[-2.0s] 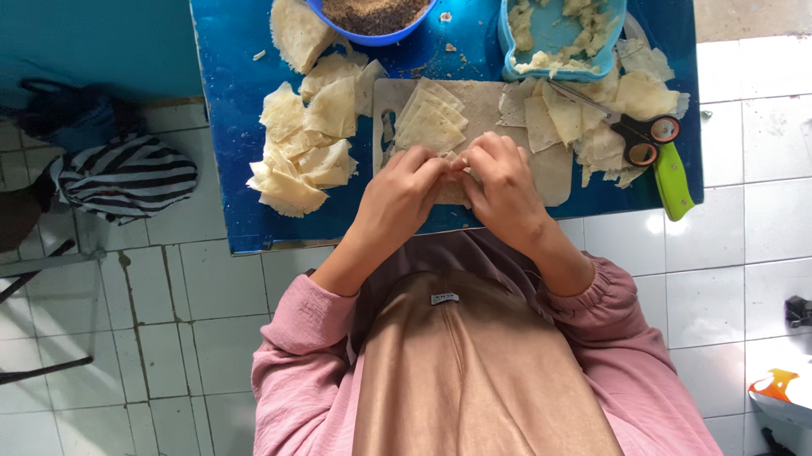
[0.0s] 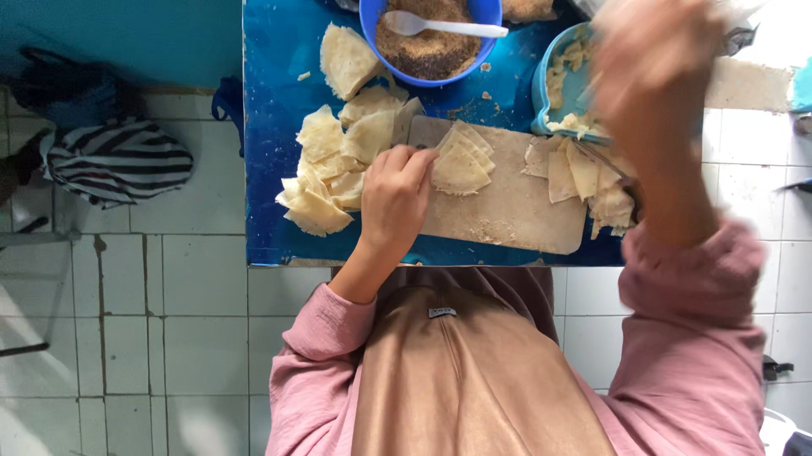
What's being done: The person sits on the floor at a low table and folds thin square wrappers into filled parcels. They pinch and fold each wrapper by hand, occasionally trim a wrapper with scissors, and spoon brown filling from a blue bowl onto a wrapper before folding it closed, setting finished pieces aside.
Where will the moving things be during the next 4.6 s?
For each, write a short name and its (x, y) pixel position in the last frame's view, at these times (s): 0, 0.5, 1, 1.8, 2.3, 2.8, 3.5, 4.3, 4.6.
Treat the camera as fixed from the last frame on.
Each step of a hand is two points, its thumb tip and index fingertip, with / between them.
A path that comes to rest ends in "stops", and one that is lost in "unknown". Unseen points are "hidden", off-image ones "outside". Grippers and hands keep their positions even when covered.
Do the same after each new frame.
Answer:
white plastic spoon: (440, 25) (440, 25) (436, 24) (430, 21) (516, 187) (488, 216) hidden hidden hidden
thin pale pastry wrapper: (459, 170) (464, 196) (479, 193) (461, 200) (453, 202) (450, 205) (455, 205) (449, 199) (450, 199)
left hand: (429, 170)/(435, 153) (435, 167)/(438, 148) (457, 196)/(449, 195) (444, 203)/(440, 191) (434, 213)/(428, 195) (432, 210)/(430, 194) (446, 212)/(441, 205) (444, 217)/(447, 195) (442, 222)/(444, 210)
right hand: (607, 70)/(607, 55) (492, 224)/(480, 212) unknown

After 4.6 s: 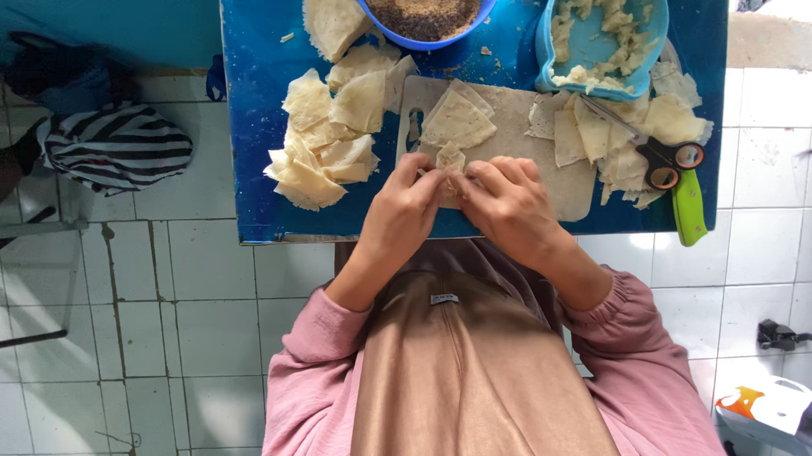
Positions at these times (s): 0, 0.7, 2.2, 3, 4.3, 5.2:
white plastic spoon: hidden hidden hidden outside outside (513, 127)
thin pale pastry wrapper: (455, 123) (455, 123) (455, 123) (455, 123) (470, 156) (458, 162)
left hand: (443, 188)/(445, 174) (444, 178)/(438, 170) (413, 174)/(424, 135) (420, 125)/(429, 100) (454, 164)/(447, 149) (432, 169)/(421, 134)
right hand: (464, 197)/(456, 178) (459, 178)/(460, 168) (456, 182)/(451, 165) outside outside (576, 110)/(547, 111)

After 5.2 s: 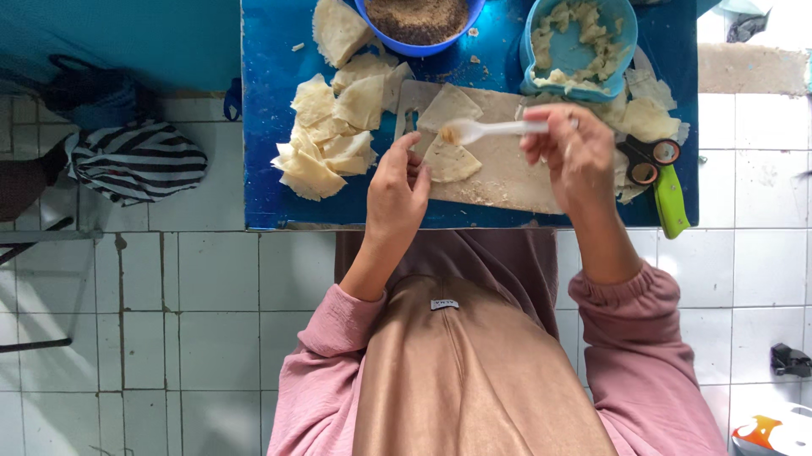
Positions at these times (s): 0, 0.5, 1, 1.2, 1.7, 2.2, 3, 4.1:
white plastic spoon: (501, 128) (494, 164) outside outside stops
left hand: (428, 168)/(417, 135) (431, 167)/(421, 138) (442, 170)/(437, 159) (443, 172)/(437, 158) (440, 176)/(436, 146) (443, 192)/(441, 171) (441, 173)/(434, 166) (433, 197)/(438, 159)
right hand: (558, 110)/(532, 112) (526, 175)/(513, 166) (467, 13)/(472, 7) (466, 170)/(485, 158) (453, 165)/(459, 150) (463, 186)/(459, 171) (456, 170)/(456, 165) (455, 170)/(451, 167)

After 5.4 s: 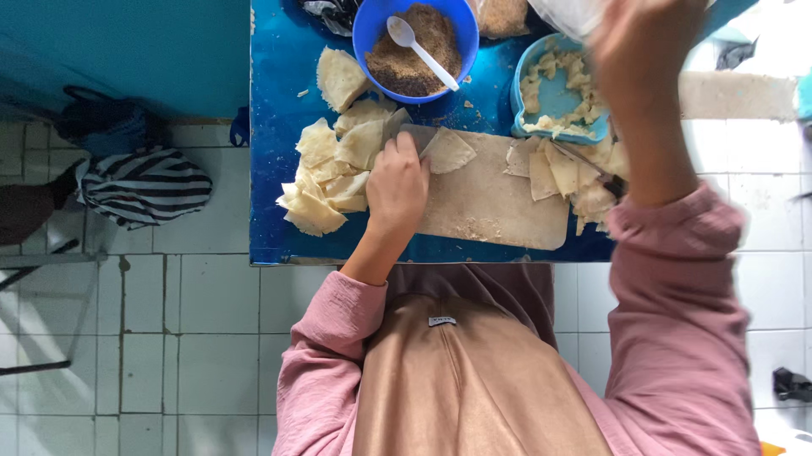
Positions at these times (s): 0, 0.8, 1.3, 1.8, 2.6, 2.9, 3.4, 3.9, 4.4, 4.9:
white plastic spoon: (422, 53) (406, 38) (445, 32) (505, 173) (499, 202) (460, 79) (455, 71) stops
thin pale pastry wrapper: (448, 151) (443, 165) (484, 178) (457, 191) (459, 193) (458, 191) (456, 190) (452, 188) stops
left hand: (426, 158)/(410, 149) (428, 169)/(423, 163) (469, 174)/(468, 154) (436, 192)/(426, 171) (441, 196)/(428, 164) (449, 195)/(442, 165) (448, 199)/(444, 191) (451, 202)/(444, 183) (447, 218)/(448, 200) (441, 209)/(448, 195)
right hand: (608, 12)/(604, 9) (411, 27)/(411, 36) (505, 18)/(490, 40) (550, 166)/(537, 163) (531, 208)/(520, 200) (513, 74)/(481, 67) (471, 194)/(486, 190) (465, 193)/(469, 177) (477, 220)/(460, 202) (461, 198)/(466, 195)

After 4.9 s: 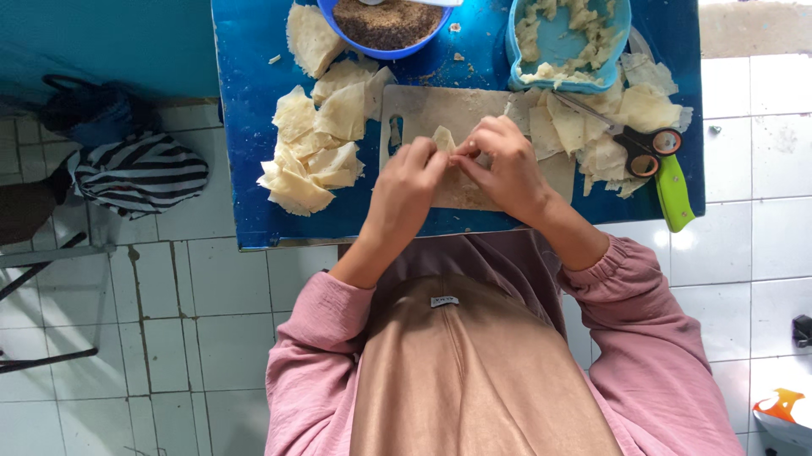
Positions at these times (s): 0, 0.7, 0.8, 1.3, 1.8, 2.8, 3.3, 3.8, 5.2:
thin pale pastry wrapper: (445, 143) (442, 145) (442, 144) (443, 139) (445, 138) (443, 133) (429, 119) hidden hidden
stack of pale pastry wrappers: (313, 41) (313, 41) (313, 41) (313, 41) (313, 41) (313, 41) (313, 41) (313, 41) (416, 158)
left hand: (437, 172)/(443, 156) (438, 169)/(436, 156) (440, 172)/(441, 155) (438, 153)/(430, 152) (443, 164)/(446, 139) (418, 159)/(428, 120) (388, 176)/(376, 138) (314, 180)/(289, 156) (384, 151)/(409, 127)
right hand: (458, 158)/(463, 154) (455, 163)/(454, 154) (456, 162)/(454, 155) (452, 149)/(455, 140) (458, 160)/(454, 144) (452, 135)/(448, 128) (440, 118)/(438, 106) unknown

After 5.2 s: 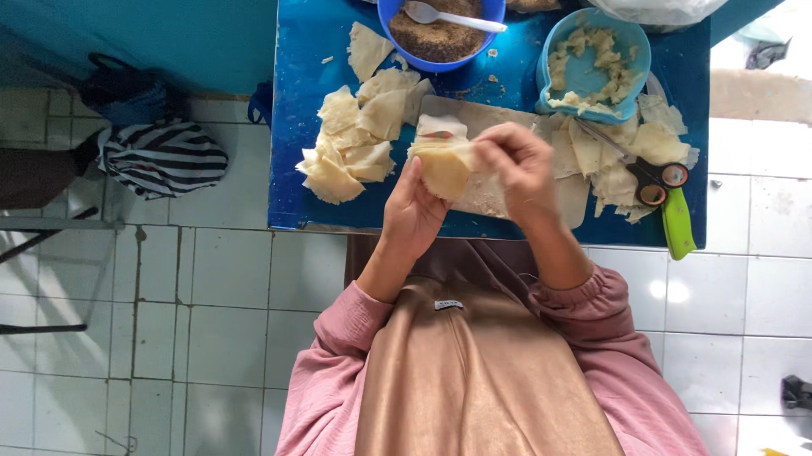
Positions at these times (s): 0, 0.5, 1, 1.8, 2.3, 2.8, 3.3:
stack of pale pastry wrappers: (443, 168) (477, 185) (475, 169) (407, 172) (426, 168) (442, 183) (428, 197)
thin pale pastry wrapper: hidden hidden hidden hidden hidden (445, 177) (464, 170)
left hand: (412, 160)/(437, 141) (459, 177)/(474, 158) (430, 162)/(467, 138) (390, 170)/(395, 142) (396, 174)/(414, 139) (439, 179)/(443, 149) (428, 187)/(433, 172)
right hand: (485, 145)/(483, 143) (503, 162)/(506, 137) (485, 191)/(497, 170) (473, 153)/(468, 135) (437, 192)/(439, 172) (469, 185)/(468, 175) (476, 191)/(481, 180)

